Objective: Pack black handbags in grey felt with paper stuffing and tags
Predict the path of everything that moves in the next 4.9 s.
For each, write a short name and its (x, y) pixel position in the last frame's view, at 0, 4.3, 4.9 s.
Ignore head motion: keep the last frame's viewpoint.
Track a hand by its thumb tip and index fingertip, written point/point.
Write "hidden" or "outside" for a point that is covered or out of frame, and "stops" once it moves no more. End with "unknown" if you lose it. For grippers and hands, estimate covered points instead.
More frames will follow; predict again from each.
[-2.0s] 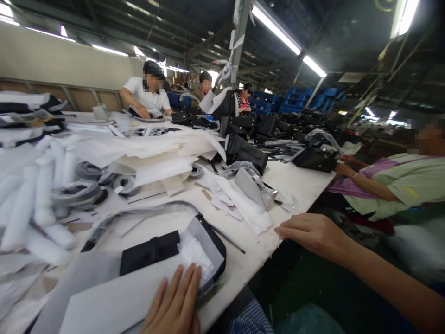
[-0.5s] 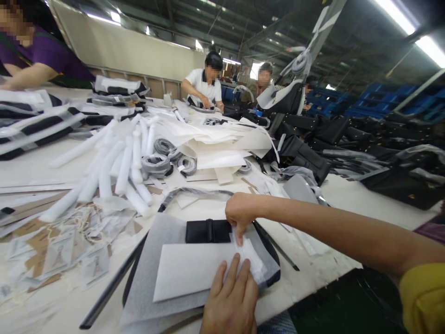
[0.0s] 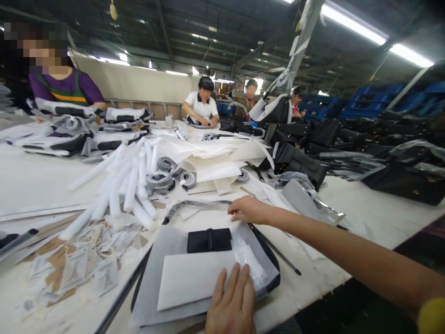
black handbag wrapped in grey felt: (205, 269) (215, 255) (212, 244)
left hand: (247, 297)/(251, 278) (184, 286)/(194, 263) (174, 280)/(175, 252)
right hand: (233, 225)/(230, 220) (304, 217)/(303, 220) (237, 270)/(240, 238)

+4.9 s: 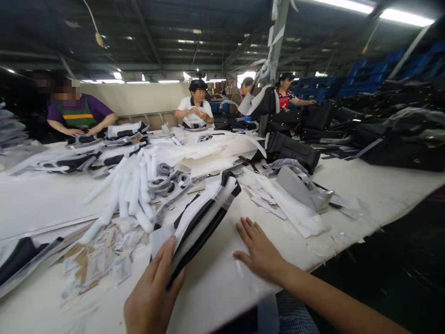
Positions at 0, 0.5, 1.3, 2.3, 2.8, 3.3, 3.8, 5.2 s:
black handbag wrapped in grey felt: (198, 227) (199, 219) (221, 248) (228, 253) stops
translucent white paper strip: hidden hidden (200, 211) (201, 221) (192, 296) (213, 280) (206, 243) (191, 198)
left hand: (174, 262)/(171, 238) (178, 264)/(178, 243) (210, 293)/(226, 275) (224, 298)/(235, 285) (221, 307)/(232, 286) (219, 302)/(234, 287) (222, 302)/(236, 286) unknown
right hand: (233, 252)/(235, 225) (196, 262)/(189, 249) (206, 209)/(209, 210) (193, 217)/(201, 215) (227, 324)/(199, 314) (209, 254)/(206, 235) (204, 224)/(204, 224) (192, 202)/(196, 205)

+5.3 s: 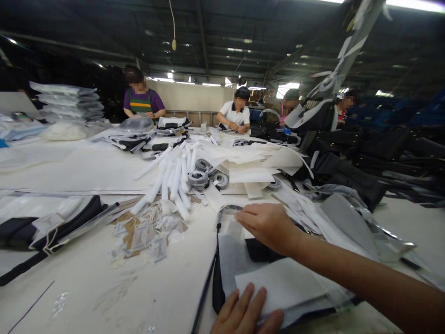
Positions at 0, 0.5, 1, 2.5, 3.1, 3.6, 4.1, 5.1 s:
translucent white paper strip: (235, 223) (246, 271) (250, 277) (244, 270) (244, 270) (244, 270) outside outside
left hand: (272, 322)/(281, 311) (263, 331)/(274, 312) (254, 332)/(261, 311) outside/(269, 316) outside/(269, 318) outside/(269, 318) outside/(269, 319) outside/(269, 314)
right hand: (240, 219)/(240, 221) (257, 292)/(249, 292) (269, 318)/(258, 305) (243, 250)/(236, 246) (287, 320)/(273, 295) (240, 246)/(238, 251) outside outside

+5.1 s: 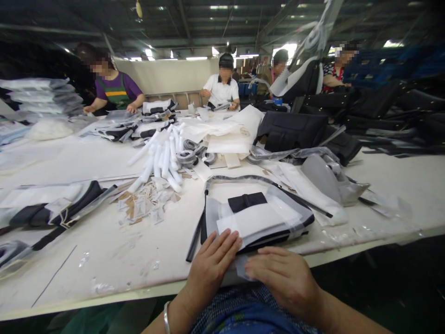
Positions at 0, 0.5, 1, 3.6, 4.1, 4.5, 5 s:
translucent white paper strip: (242, 265) (234, 246) (238, 250) (224, 227) (224, 227) (226, 227) (229, 227)
right hand: (261, 275)/(248, 277) (242, 237)/(235, 243) unknown

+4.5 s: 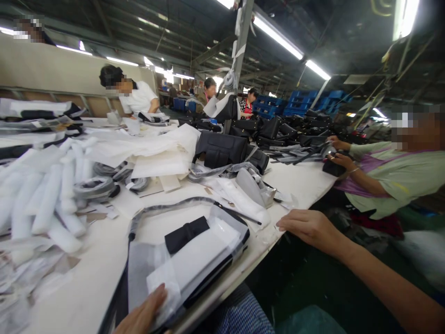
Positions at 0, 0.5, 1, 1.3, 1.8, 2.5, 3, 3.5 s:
right hand: (286, 229)/(277, 229) outside/(187, 314) outside/(183, 319) (166, 330)/(176, 307) (167, 294)/(171, 282) (160, 297)/(170, 263) (154, 249)/(162, 240) (160, 283)/(145, 245)

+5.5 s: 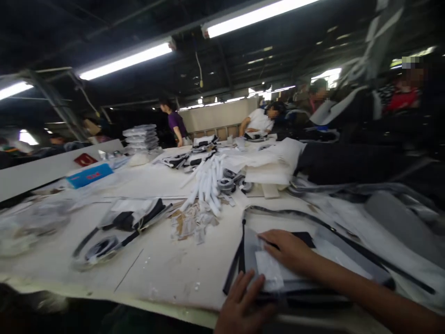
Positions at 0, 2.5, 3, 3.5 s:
coiled strap in translucent wrap: (227, 186) (227, 186) (230, 186) (245, 182)
left hand: (267, 311)/(275, 303) (201, 206)/(201, 205) (233, 185)/(231, 181) (242, 193)/(245, 187)

